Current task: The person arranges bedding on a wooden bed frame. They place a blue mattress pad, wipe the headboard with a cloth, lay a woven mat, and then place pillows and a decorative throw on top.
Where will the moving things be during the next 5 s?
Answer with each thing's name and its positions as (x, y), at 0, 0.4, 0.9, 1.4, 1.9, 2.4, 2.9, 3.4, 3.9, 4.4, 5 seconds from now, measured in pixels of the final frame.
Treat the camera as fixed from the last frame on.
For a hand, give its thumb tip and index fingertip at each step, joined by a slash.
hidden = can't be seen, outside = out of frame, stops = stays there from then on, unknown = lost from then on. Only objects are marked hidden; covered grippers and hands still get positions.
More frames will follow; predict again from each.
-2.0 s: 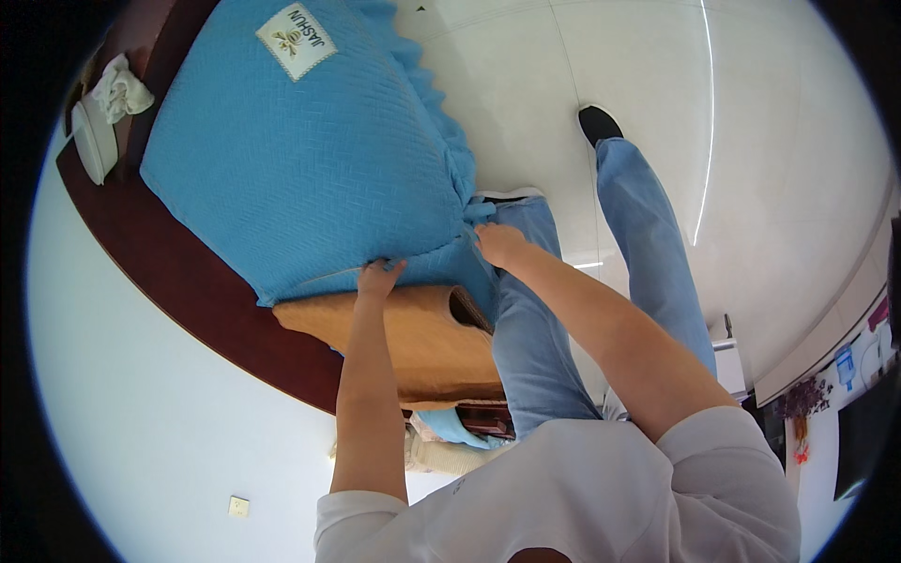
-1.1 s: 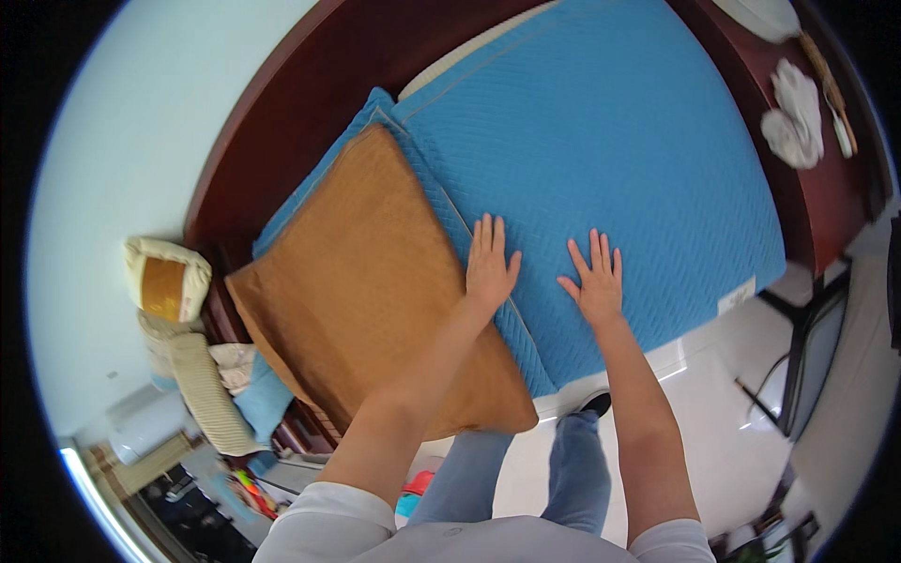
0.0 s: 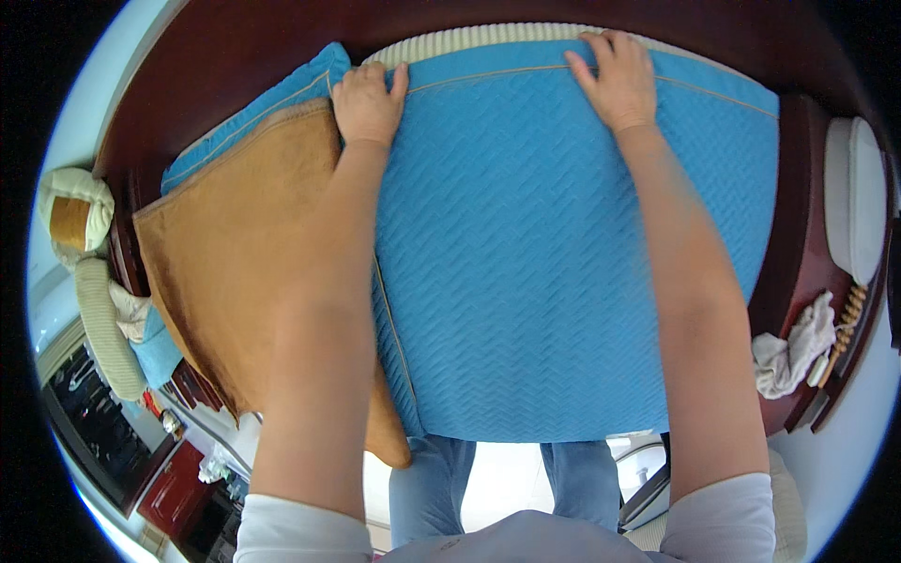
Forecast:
blue quilted seat cover with label: (542, 232) (532, 226) (520, 224) (524, 226) (541, 243) (537, 249) (528, 248) (540, 230) (544, 242) (562, 235) (546, 232)
left hand: (404, 65)/(381, 75) (404, 60)/(393, 80) (402, 48)/(395, 66) (394, 73)/(383, 57) (400, 68)/(406, 81) (406, 140)/(400, 97) (400, 96)/(398, 80) (386, 103)/(388, 90) (380, 111)/(411, 116) (397, 86)/(413, 94) (405, 98)/(418, 101)
right hand: (568, 58)/(590, 38) (467, 64)/(495, 51) (478, 23)/(500, 28) (390, 51)/(411, 52) (411, 68)/(423, 60) (433, 125)/(432, 86) (426, 88)/(430, 79) (407, 60)/(420, 50) (387, 83)/(402, 70) (393, 83)/(408, 71) (396, 75)/(407, 66)

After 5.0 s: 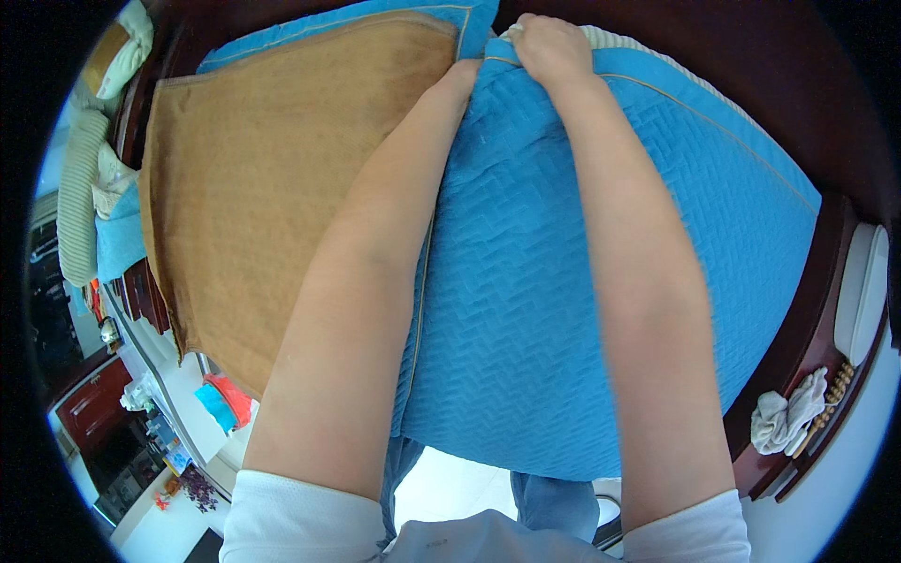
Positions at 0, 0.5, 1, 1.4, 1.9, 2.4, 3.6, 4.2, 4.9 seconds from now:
blue quilted seat cover with label: (580, 246) (579, 252) (595, 263) (616, 270) (607, 255) (592, 279) stops
left hand: (503, 62)/(510, 71) (470, 36)/(474, 48) (459, 17)/(469, 46) (524, 43)/(508, 39) (501, 20)/(490, 38) (598, 161)/(574, 103) (547, 354)/(553, 307) unknown
right hand: (514, 33)/(523, 32) (500, 28)/(510, 32) (568, 99)/(588, 65) (582, 54)/(598, 36) (757, 148)/(767, 143) (692, 220)/(709, 180) (778, 405)/(805, 400) (765, 403)/(797, 388) (768, 404)/(799, 389)

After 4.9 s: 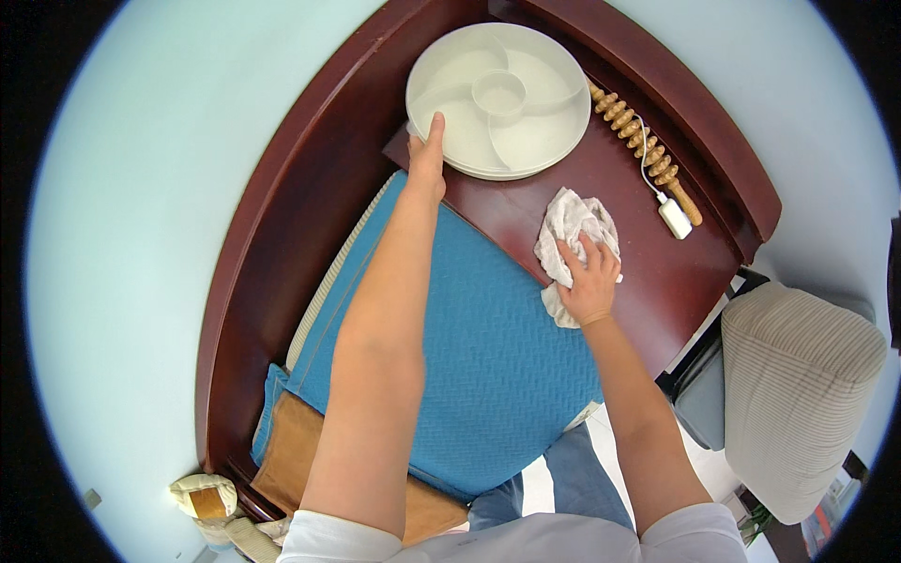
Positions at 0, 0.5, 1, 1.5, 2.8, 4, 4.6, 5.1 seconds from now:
white cleaning cloth: (577, 251) (574, 249) (415, 146) (473, 87) (504, 90) (676, 299) (694, 287) (698, 124)
round white divided snack box: (498, 99) (429, 261) (430, 435) (465, 464) (433, 401) (505, 123) stops
left hand: (443, 113)/(423, 117) (365, 307)/(370, 294) (392, 479)/(395, 464) (416, 495)/(428, 485) (392, 447)/(396, 428) (634, 198)/(656, 159) (593, 213)/(594, 182) (599, 217)/(597, 187)
right hand: (563, 281)/(560, 245) (561, 277)/(553, 245) (420, 163)/(399, 147) (463, 100)/(452, 76) (491, 102)/(481, 74) (665, 321)/(679, 294) (696, 314)/(700, 279) (692, 152)/(683, 111)

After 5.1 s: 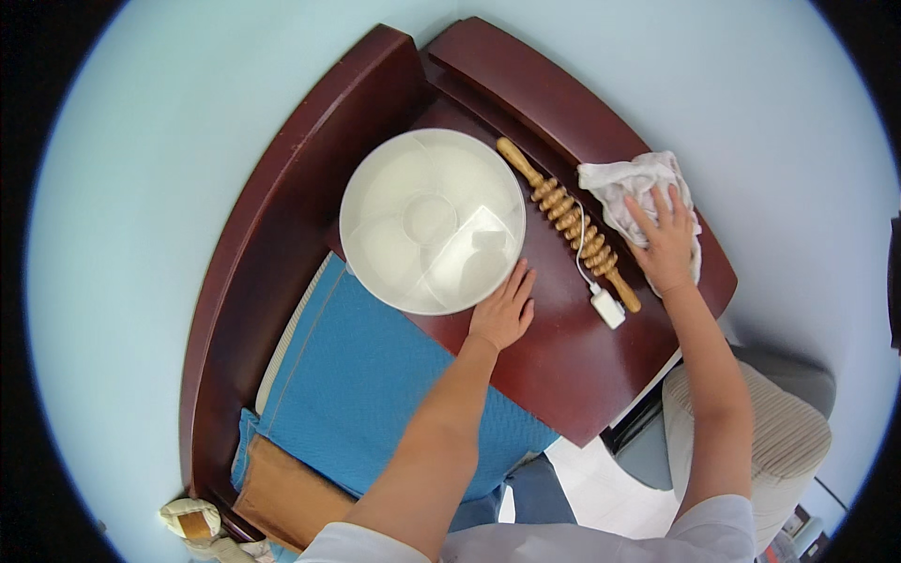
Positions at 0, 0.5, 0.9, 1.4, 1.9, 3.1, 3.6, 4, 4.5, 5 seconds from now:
white cleaning cloth: (645, 208) (481, 56) (483, 63) (671, 222) (647, 340) (656, 313) (604, 278) (496, 62) (457, 56) (610, 176)
wooden massage roller: (572, 225) (572, 225) (572, 225) (572, 225) (574, 222) (537, 286) (535, 280) (536, 274) stops
white charger with short cable: (608, 308) (608, 308) (608, 308) (608, 308) (609, 310) (519, 376) stops
left hand: (530, 301)/(531, 271) (535, 306)/(536, 276) (531, 308)/(532, 276) (522, 297)/(525, 267) (598, 244)/(537, 221) (539, 315)/(517, 271) (541, 316)/(514, 271) (544, 313)/(517, 273) (550, 319)/(523, 280) (549, 318)/(523, 278)
right hand: (636, 237)/(628, 197) (458, 76)/(444, 41) (452, 65)/(440, 38) (668, 247)/(667, 215) (635, 371)/(648, 342) (642, 329)/(648, 303) (607, 299)/(599, 269) (519, 51)/(516, 12) (478, 60)/(465, 36) (651, 88)/(660, 103)

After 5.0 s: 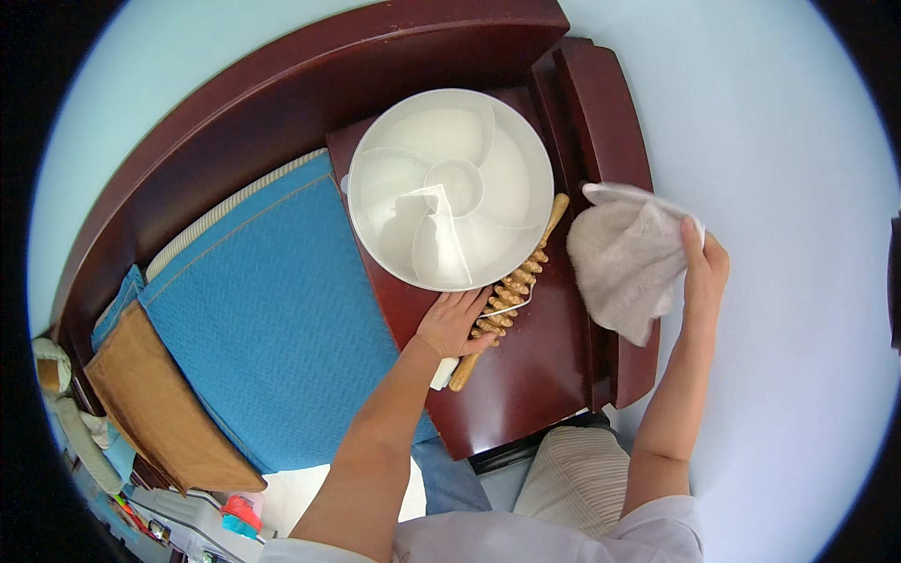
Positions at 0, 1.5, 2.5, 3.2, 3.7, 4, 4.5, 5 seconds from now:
white cleaning cloth: (631, 258) (552, 129) (547, 141) (560, 106) (636, 232) (588, 224) (579, 385) (479, 425)
white charger with short cable: (443, 373) (443, 374) (443, 374) (443, 374) (443, 374) (443, 374) (443, 374) (496, 387)
right hand: (712, 224)/(703, 233) (531, 79)/(537, 72) (505, 106)/(503, 91) (625, 51)/(621, 45) (670, 203)/(702, 184) (586, 156)/(614, 123) (580, 381)/(601, 373) (477, 433)/(505, 423)

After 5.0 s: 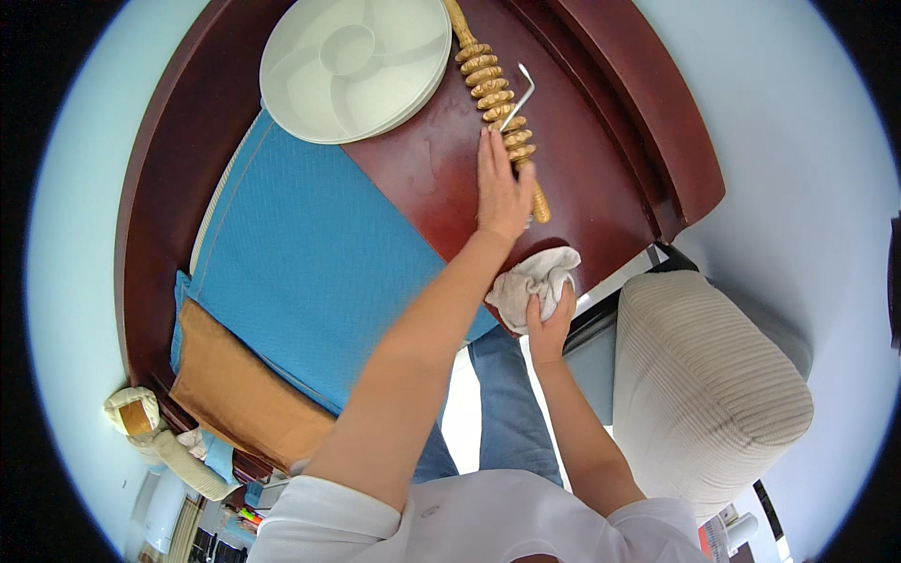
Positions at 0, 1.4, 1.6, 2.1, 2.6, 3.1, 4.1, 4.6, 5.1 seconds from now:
white cleaning cloth: (534, 287) (525, 275) (442, 210) (393, 202) (552, 362) (543, 309) (489, 313) stops
wooden massage roller: (496, 103) (546, 79) stops
white charger with short cable: (522, 218) (558, 180) stops
brown square mat: (239, 394) (239, 394) (239, 394) (239, 394) (239, 394) (239, 394) (253, 377) (250, 375) (245, 397)
left hand: (531, 168)/(493, 131) (310, 157)/(285, 147) (344, 275)/(325, 258) (387, 401)/(377, 387) (378, 422)/(367, 408) (362, 452)/(361, 441) (285, 447)/(276, 449) (273, 444)/(261, 446) (256, 459)/(245, 448)
right hand: (533, 298)/(565, 279) (521, 272)/(544, 249) (440, 198)/(448, 164) (394, 195)/(405, 139) (550, 358)/(556, 328) (563, 286)/(564, 237) (334, 433)/(331, 420) (263, 450)/(262, 441) (337, 416)/(339, 406)

